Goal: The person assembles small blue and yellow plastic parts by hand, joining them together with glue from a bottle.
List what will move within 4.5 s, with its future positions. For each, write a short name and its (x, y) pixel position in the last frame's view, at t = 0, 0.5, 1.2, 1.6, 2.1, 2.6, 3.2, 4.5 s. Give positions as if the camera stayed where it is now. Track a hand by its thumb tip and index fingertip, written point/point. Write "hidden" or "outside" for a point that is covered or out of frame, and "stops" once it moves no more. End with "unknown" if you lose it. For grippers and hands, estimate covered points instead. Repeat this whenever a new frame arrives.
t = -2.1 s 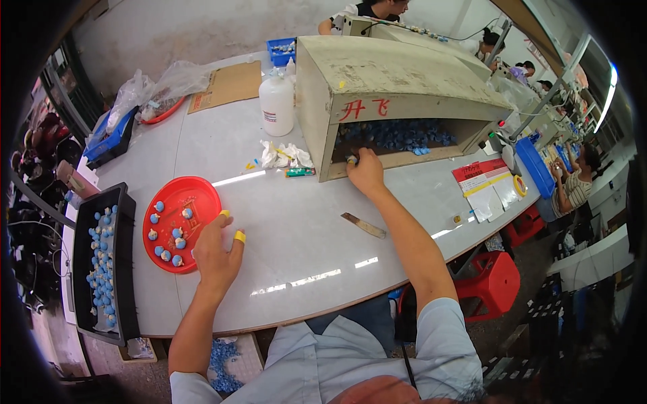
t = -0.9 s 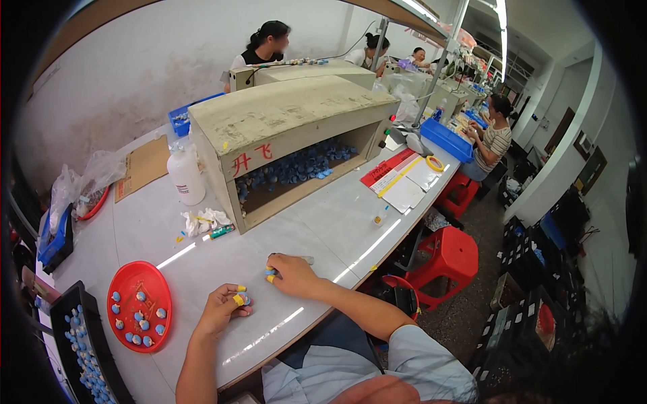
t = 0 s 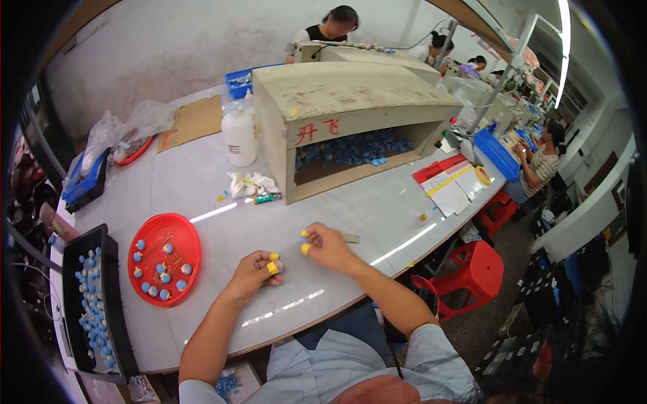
blue and cream toy head: (277, 267) (275, 262) (275, 270) (285, 270) (284, 281) (283, 278) (281, 276) (280, 271)
small glue bottle with blue nozzle: (425, 216) (425, 216) (406, 215) (321, 261) (308, 280) (306, 282) (303, 285) (350, 252)
left hand: (280, 262)/(278, 260) (274, 264)/(272, 254) (275, 270)/(275, 262) (284, 271)/(284, 266) (286, 281)/(287, 274) (283, 279)/(284, 272) (280, 278)/(282, 272) (280, 273)/(280, 264)
right hand: (304, 246)/(306, 235) (376, 212)/(381, 202) (400, 213)/(408, 211) (320, 262)/(322, 247) (308, 283)/(310, 270) (303, 285)/(306, 276) (300, 287)/(304, 277) (345, 256)/(352, 242)

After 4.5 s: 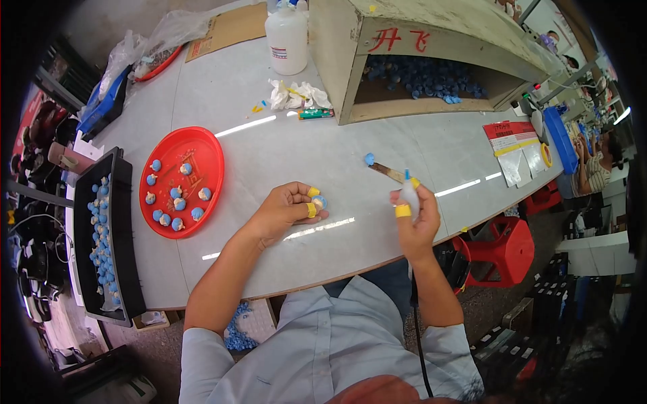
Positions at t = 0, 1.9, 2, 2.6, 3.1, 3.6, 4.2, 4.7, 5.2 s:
blue and cream toy head: (318, 203) (308, 180) (308, 180) (313, 179) (315, 179) (316, 181) (317, 176) (312, 189) (318, 189)
small blue plastic cap piece: (369, 159) (307, 178) (308, 178) (310, 177) (311, 178) (310, 181) (309, 176) (303, 191) (308, 190)
small glue bottle with blue nozzle: (408, 198) (478, 184) stops
left hand: (318, 205)/(320, 194) (306, 177)/(308, 172) (307, 177)/(308, 172) (305, 177)/(314, 171) (309, 179)/(316, 173) (316, 183)/(319, 175) (310, 177)/(316, 172) (305, 175)/(317, 188) (310, 177)/(316, 185)
right hand: (400, 200)/(410, 185) (315, 183)/(316, 170) (316, 182)/(317, 169) (323, 180)/(322, 166) (326, 179)/(323, 169) (329, 179)/(323, 168) (324, 172)/(322, 165) (311, 173)/(322, 185) (318, 172)/(321, 183)

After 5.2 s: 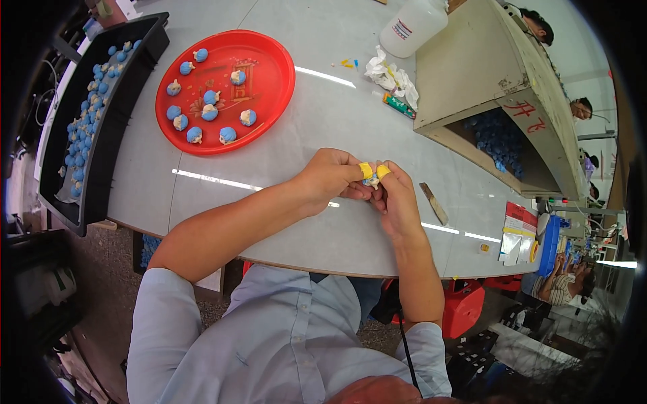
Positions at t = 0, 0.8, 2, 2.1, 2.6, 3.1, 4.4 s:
blue and cream toy head: (372, 180) (372, 182) (369, 173) (370, 174) (367, 173) (369, 173) (260, 105)
left hand: (373, 165)/(369, 174) (372, 169)/(366, 176) (366, 159)/(363, 168) (367, 159)/(364, 170) (363, 156)/(362, 167) (367, 160)/(364, 160) (193, 73)/(190, 56)

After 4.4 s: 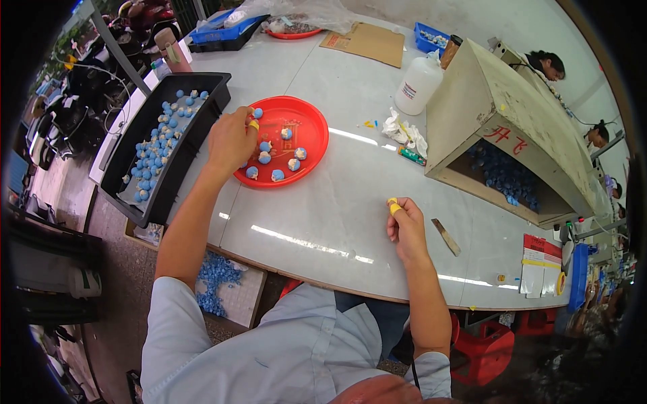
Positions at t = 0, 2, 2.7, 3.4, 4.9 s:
left hand: (252, 125)/(250, 112) (204, 132)/(200, 123) (203, 131)/(199, 122) (205, 133)/(198, 121) (191, 127)/(189, 121)

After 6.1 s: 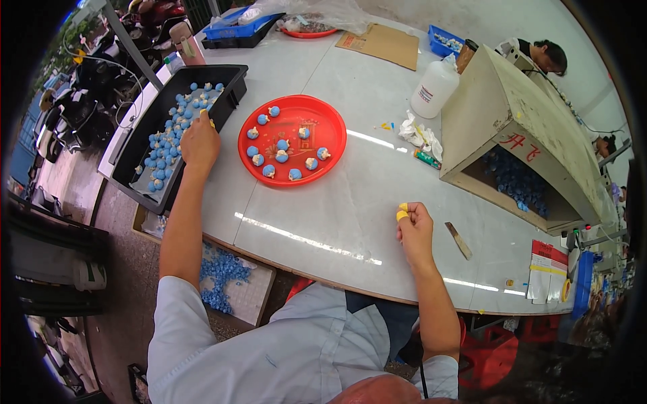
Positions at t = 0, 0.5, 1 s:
left hand: (210, 123)/(205, 118) (277, 127)/(271, 103) (396, 220)/(401, 209)
right hand: (400, 213)/(401, 210) (401, 211)/(400, 209) (475, 212)/(476, 209)

